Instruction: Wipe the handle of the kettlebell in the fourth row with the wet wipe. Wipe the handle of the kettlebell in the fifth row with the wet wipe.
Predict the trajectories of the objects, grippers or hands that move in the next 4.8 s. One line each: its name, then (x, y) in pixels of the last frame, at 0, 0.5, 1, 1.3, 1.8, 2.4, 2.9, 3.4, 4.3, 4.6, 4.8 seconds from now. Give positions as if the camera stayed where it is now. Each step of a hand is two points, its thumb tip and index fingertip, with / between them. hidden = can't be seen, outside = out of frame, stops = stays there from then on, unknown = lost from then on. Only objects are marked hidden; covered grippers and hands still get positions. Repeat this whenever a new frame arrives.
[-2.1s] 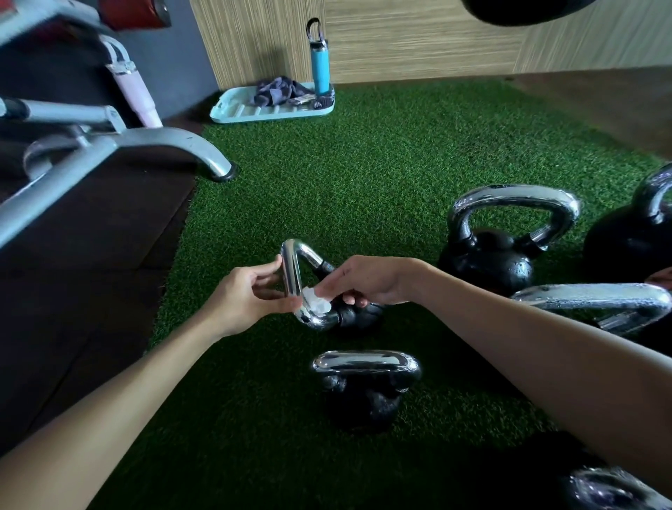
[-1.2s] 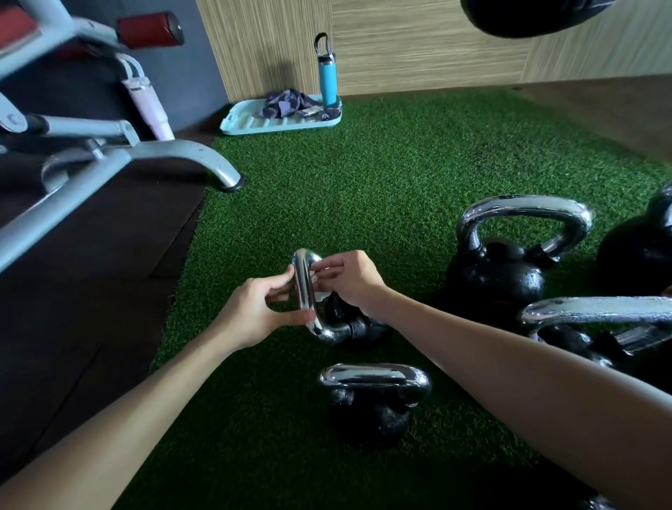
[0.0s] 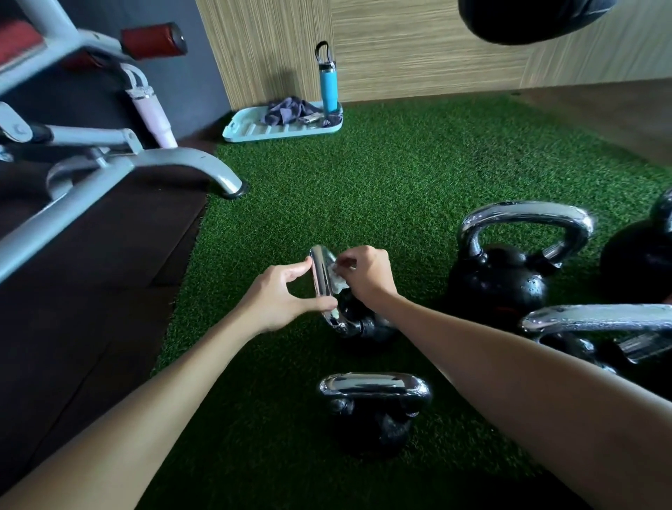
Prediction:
white wet wipe: (338, 277) (418, 249) (424, 265) (432, 278) (452, 279) outside hidden hidden outside outside outside
small black kettlebell with chrome handle: (355, 310) (370, 296) (365, 302) (365, 300) (365, 307) (364, 301) stops
left hand: (338, 303)/(312, 256) (361, 282)/(387, 229) (339, 283)/(349, 247) (335, 258)/(348, 233) (344, 271)/(345, 249) outside unknown
right hand: (336, 268)/(335, 267) (428, 243)/(427, 237) (428, 256)/(432, 249) (435, 269)/(440, 262) (456, 271)/(462, 261) outside unknown

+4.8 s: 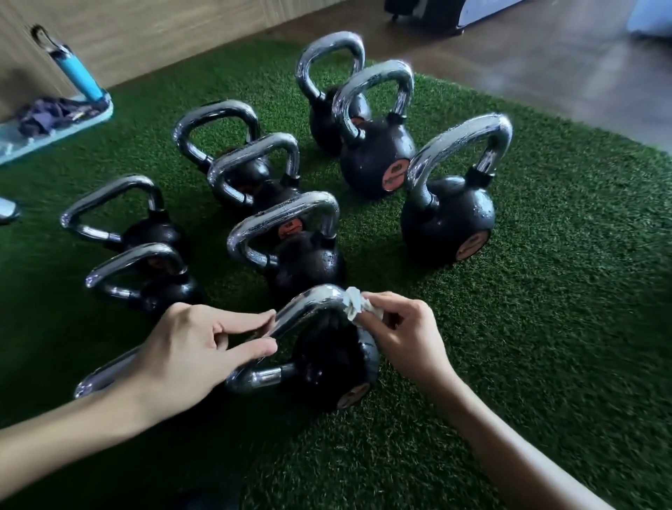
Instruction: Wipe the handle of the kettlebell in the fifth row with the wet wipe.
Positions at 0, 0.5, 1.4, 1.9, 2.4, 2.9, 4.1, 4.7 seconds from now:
white wet wipe: (356, 303) (400, 255) (328, 323) (291, 343) (317, 323) (334, 290) (394, 328) (338, 348)
black kettlebell with chrome handle: (321, 350) (348, 355) (342, 361) (335, 362) (356, 348) (360, 332) (331, 330) (311, 328)
left hand: (275, 352)/(280, 319) (365, 261)/(368, 249) (332, 312)/(333, 284) (287, 352)/(281, 319) (314, 342)/(297, 318) (332, 294)/(318, 282) (386, 328)/(376, 316) (330, 357)/(315, 341)
right hand: (353, 312)/(352, 295) (403, 269)/(407, 243) (352, 309)/(335, 287) (343, 327)/(320, 294) (403, 300)/(386, 268) (393, 306)/(429, 312) (351, 277)/(367, 286) (310, 296)/(330, 305)

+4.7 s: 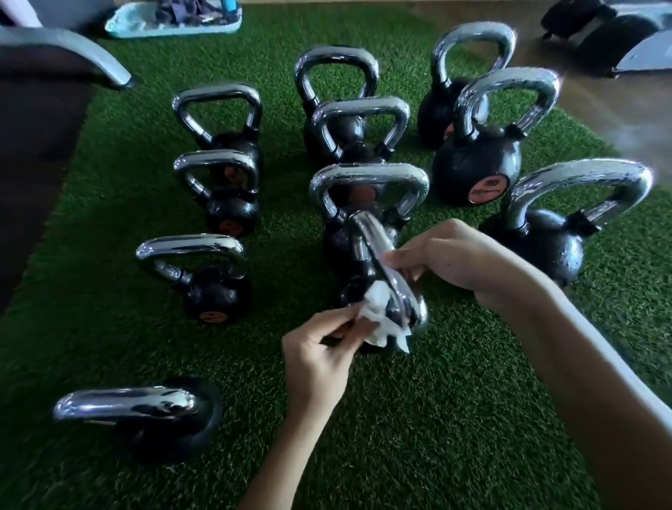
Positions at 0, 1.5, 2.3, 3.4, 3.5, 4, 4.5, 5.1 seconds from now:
white wet wipe: (382, 317) (340, 250) (327, 233) (347, 333) (355, 337) (343, 335) (336, 320) (337, 312)
black kettlebell with chrome handle: (376, 284) (363, 302) (358, 304) (351, 295) (351, 295) (340, 296) stops
left hand: (372, 321)/(362, 300) (344, 282)/(308, 228) (332, 310)/(306, 228) (321, 295)/(297, 223) (322, 298)/(297, 225) (311, 298)/(291, 228) stops
right hand: (379, 258)/(391, 275) (349, 249)/(338, 236) (328, 246)/(331, 223) (362, 350)/(353, 332) (366, 344)/(357, 329) (348, 330)/(333, 319) (331, 310)/(322, 301) (335, 317)/(320, 303)

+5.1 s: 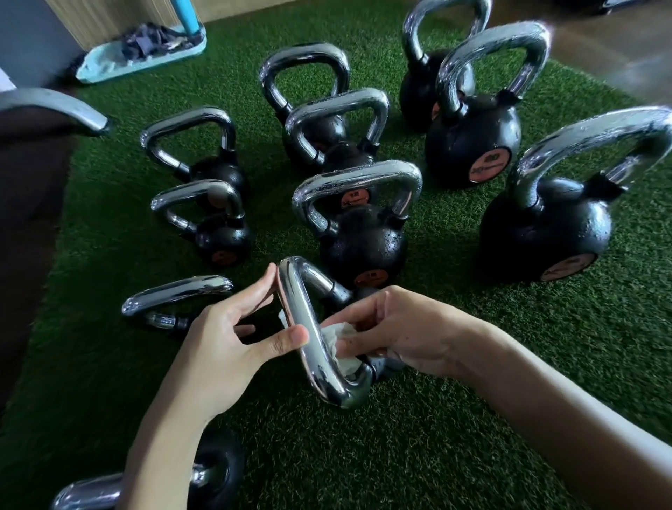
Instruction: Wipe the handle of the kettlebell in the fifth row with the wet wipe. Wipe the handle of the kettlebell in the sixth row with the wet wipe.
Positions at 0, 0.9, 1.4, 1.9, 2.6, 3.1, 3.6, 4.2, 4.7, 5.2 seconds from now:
white wet wipe: (341, 346) (344, 288) (345, 260) (351, 233) (472, 312) (486, 310) (394, 165) (361, 172) (379, 165) (371, 164)
black kettlebell with chrome handle: (342, 324) (347, 338) (369, 322) (387, 296) (393, 343) (398, 344) (398, 350) stops
left hand: (305, 338)/(275, 258) (313, 344)/(282, 262) (357, 301)/(303, 234) (435, 320)/(365, 263) (355, 347)/(356, 294) (364, 337)/(361, 299) (322, 181)/(318, 151) (333, 181)/(324, 173) (351, 182)/(344, 160) (337, 191)/(335, 178)
right hand: (340, 353)/(322, 337) (315, 301)/(308, 290) (343, 261)/(347, 250) (372, 243)/(336, 235) (462, 315)/(454, 282) (477, 313)/(461, 278) (396, 167)/(400, 137) (358, 174)/(341, 164) (377, 160)/(377, 146) (366, 162)/(353, 155)

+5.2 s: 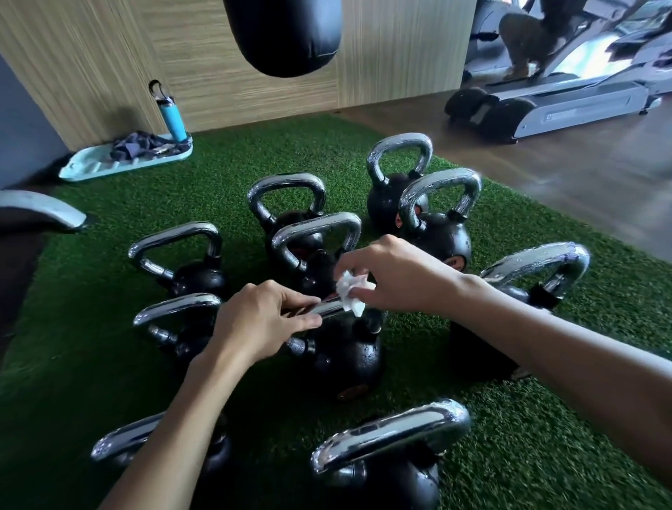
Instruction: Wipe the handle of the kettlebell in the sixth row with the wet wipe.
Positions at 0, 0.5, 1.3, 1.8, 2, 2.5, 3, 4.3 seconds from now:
white wet wipe: (354, 291) (326, 308) (366, 329) (389, 313) (397, 291) (309, 281) (318, 295) (291, 339)
black kettlebell with chrome handle: (341, 341) (326, 350) (323, 351) (337, 346) (344, 344) (336, 351) stops
left hand: (324, 314)/(321, 300) (291, 332)/(287, 318) (287, 330)/(284, 314) (316, 311)/(312, 295) (339, 302)/(331, 284) (308, 279)/(313, 274) (324, 295)/(317, 291) (292, 339)/(285, 341)
right hand: (349, 290)/(338, 284) (331, 299)/(310, 299) (371, 331)/(365, 319) (392, 311)/(385, 302) (399, 287)/(399, 274) (314, 282)/(314, 263) (352, 301)/(344, 279) (347, 302)/(351, 287)

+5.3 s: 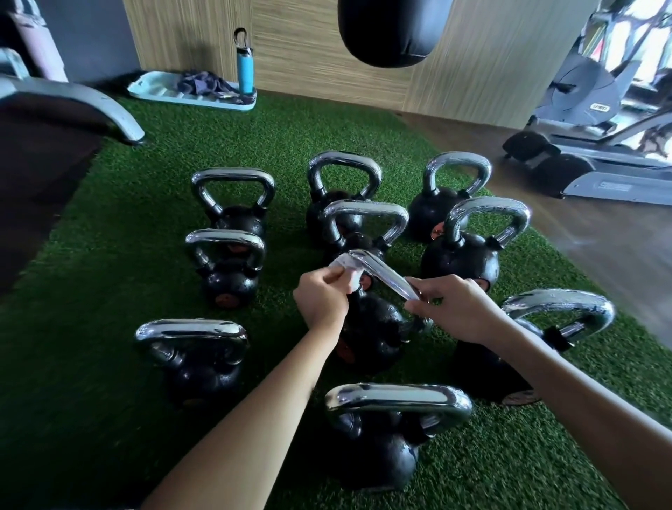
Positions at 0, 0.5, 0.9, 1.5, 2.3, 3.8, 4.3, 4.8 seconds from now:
white wet wipe: (349, 271) (371, 276) (405, 296) (414, 331) (408, 289) (340, 266) (322, 276) (318, 278)
black kettlebell with chrome handle: (374, 313) (378, 316) (384, 319) (386, 309) (389, 320) (369, 320) (364, 317) (360, 317)
left hand: (352, 268)/(350, 271) (377, 277)/(370, 273) (413, 301)/(402, 294) (419, 341)/(411, 333) (405, 298)/(401, 285) (360, 297)/(318, 249) (346, 299)/(311, 252) (338, 302)/(305, 255)
right hand: (406, 303)/(401, 276) (405, 302)/(402, 277) (416, 294)/(409, 290) (422, 294)/(416, 290) (413, 310)/(404, 288) (350, 264)/(350, 261) (333, 277)/(324, 269) (315, 272)/(322, 274)

